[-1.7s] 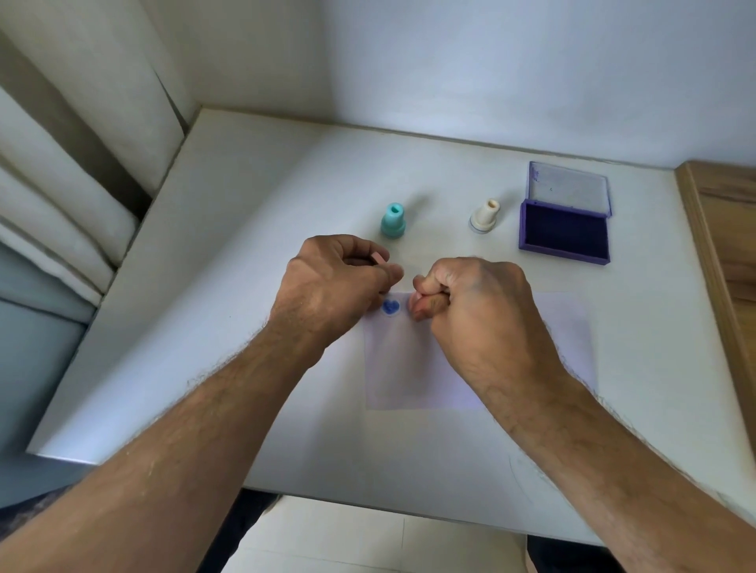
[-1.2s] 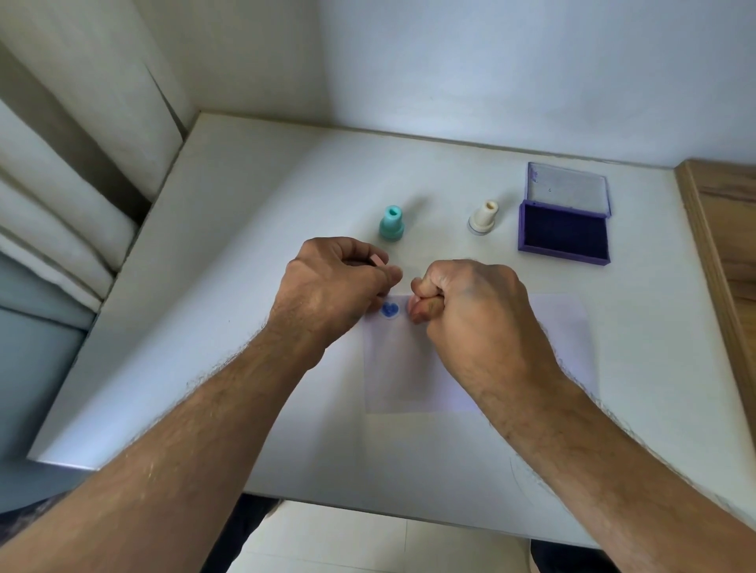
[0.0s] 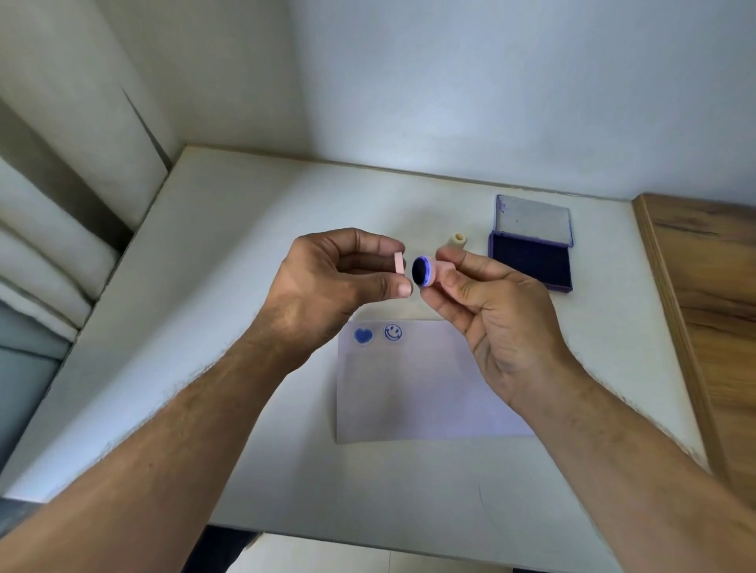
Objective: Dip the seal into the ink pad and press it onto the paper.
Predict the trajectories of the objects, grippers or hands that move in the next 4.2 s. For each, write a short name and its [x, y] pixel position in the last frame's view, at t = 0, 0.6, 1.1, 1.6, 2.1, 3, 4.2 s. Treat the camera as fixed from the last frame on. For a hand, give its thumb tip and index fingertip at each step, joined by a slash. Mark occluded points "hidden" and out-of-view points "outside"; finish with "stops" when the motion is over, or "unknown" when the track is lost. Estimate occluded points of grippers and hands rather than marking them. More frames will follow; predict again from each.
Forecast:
pink stamp: [431, 272] [429, 272] [422, 277] [420, 283] [435, 271] [423, 254] [423, 254]
pink stamp cap: [399, 262] [407, 269] [400, 272] [401, 278] [418, 271] hidden hidden
teal stamp: [367, 249] [367, 249] [367, 249] [367, 249] [367, 249] [367, 249] [447, 274]
left hand: [409, 289]/[401, 254] [412, 291]/[413, 265] [401, 292]/[406, 268] [405, 300]/[405, 270] [373, 256]/[380, 236] [358, 241]/[359, 221] [440, 297]/[438, 249]
right hand: [441, 277]/[436, 255] [432, 282]/[433, 256] [430, 285]/[432, 255] [432, 278]/[425, 271] [436, 265]/[453, 255] [407, 245]/[405, 211] [450, 285]/[451, 256]

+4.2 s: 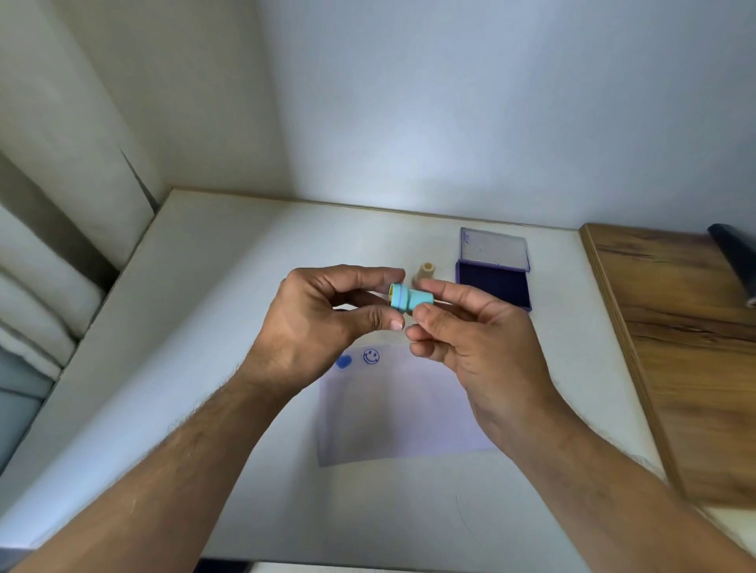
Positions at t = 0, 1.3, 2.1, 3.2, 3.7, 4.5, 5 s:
teal stamp: [415, 300] [492, 251] [485, 281] [425, 318] [420, 326] [397, 352] [396, 356]
teal stamp cap: [396, 297] [375, 271] [366, 274] [329, 272] [336, 288] [333, 295] [320, 285]
left hand: [408, 320]/[405, 277] [379, 290]/[381, 254] [371, 291]/[372, 258] [330, 281]/[335, 261] [336, 294]/[340, 277] [338, 298]/[340, 286] [323, 287]/[325, 276]
right hand: [418, 309]/[416, 283] [498, 252]/[497, 236] [495, 279]/[488, 263] [439, 317]/[435, 299] [434, 329]/[420, 325] [392, 349]/[394, 324] [389, 353]/[391, 328]

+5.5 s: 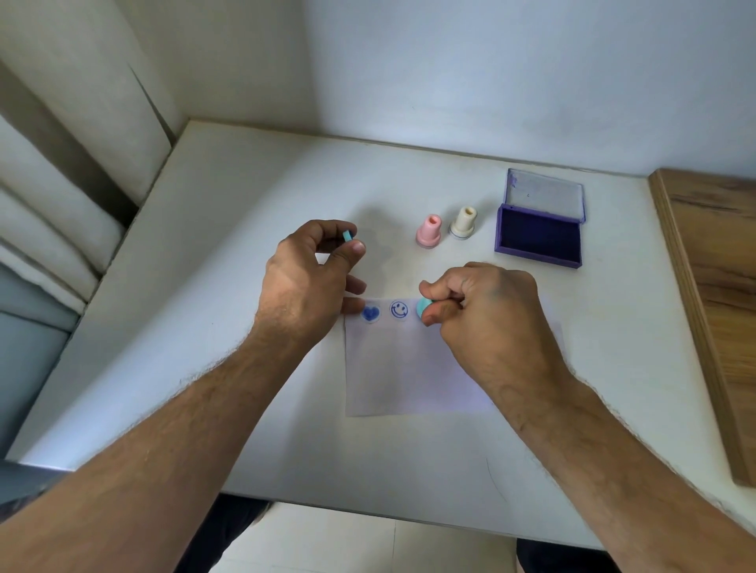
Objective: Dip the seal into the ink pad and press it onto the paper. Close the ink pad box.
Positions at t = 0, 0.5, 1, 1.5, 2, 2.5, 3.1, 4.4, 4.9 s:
teal stamp: [424, 308] [424, 309] [423, 309] [427, 304] [445, 259] [441, 245] [432, 250] [391, 233] [383, 213]
teal stamp cap: [347, 236] [353, 242] [356, 245] [358, 243] [367, 237] [403, 244] [411, 247] hidden hidden
left hand: [351, 239]/[354, 228] [356, 245]/[359, 234] [361, 245]/[361, 238] [362, 242]/[362, 235] [371, 242]/[374, 228] [407, 268]/[403, 232] [419, 264]/[413, 236] [335, 231]/[351, 196] [338, 231]/[354, 196]
right hand: [436, 308]/[425, 289] [440, 302]/[423, 295] [424, 302]/[421, 290] [431, 304]/[420, 284] [453, 251]/[451, 241] [451, 256]/[446, 231] [437, 263]/[435, 232] [392, 227]/[391, 205] [381, 212]/[384, 192]

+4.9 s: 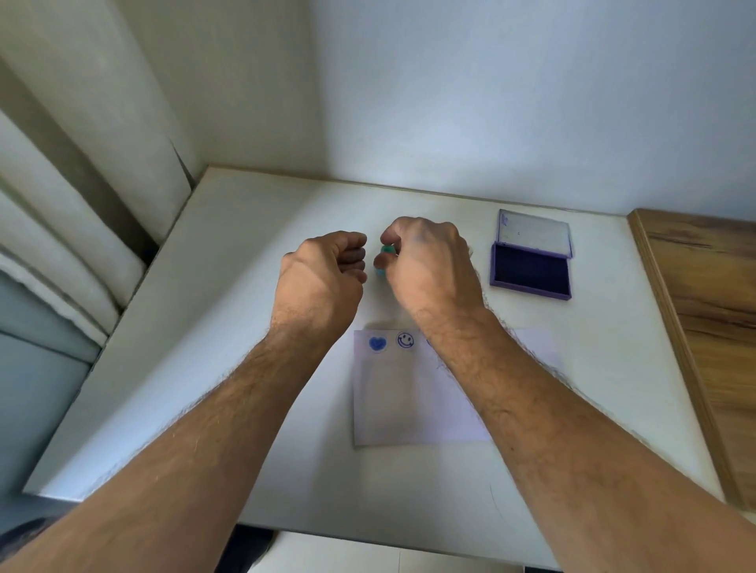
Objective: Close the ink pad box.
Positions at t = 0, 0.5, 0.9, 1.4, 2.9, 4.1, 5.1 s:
purple ink pad box: [532, 254] [532, 254] [532, 254] [529, 253] [539, 271] [531, 275] [544, 270]
left hand: [347, 267]/[361, 235] [394, 261]/[415, 226] [502, 193]/[503, 192] [518, 220]/[501, 211] [531, 296]/[485, 276] [534, 287]/[494, 263] [509, 266]/[502, 254]
right hand: [386, 250]/[389, 232] [459, 229]/[461, 222] [584, 244]/[571, 241] [564, 236]/[573, 244] [588, 276]/[576, 247] [538, 296]/[538, 253] [558, 269]/[559, 239]

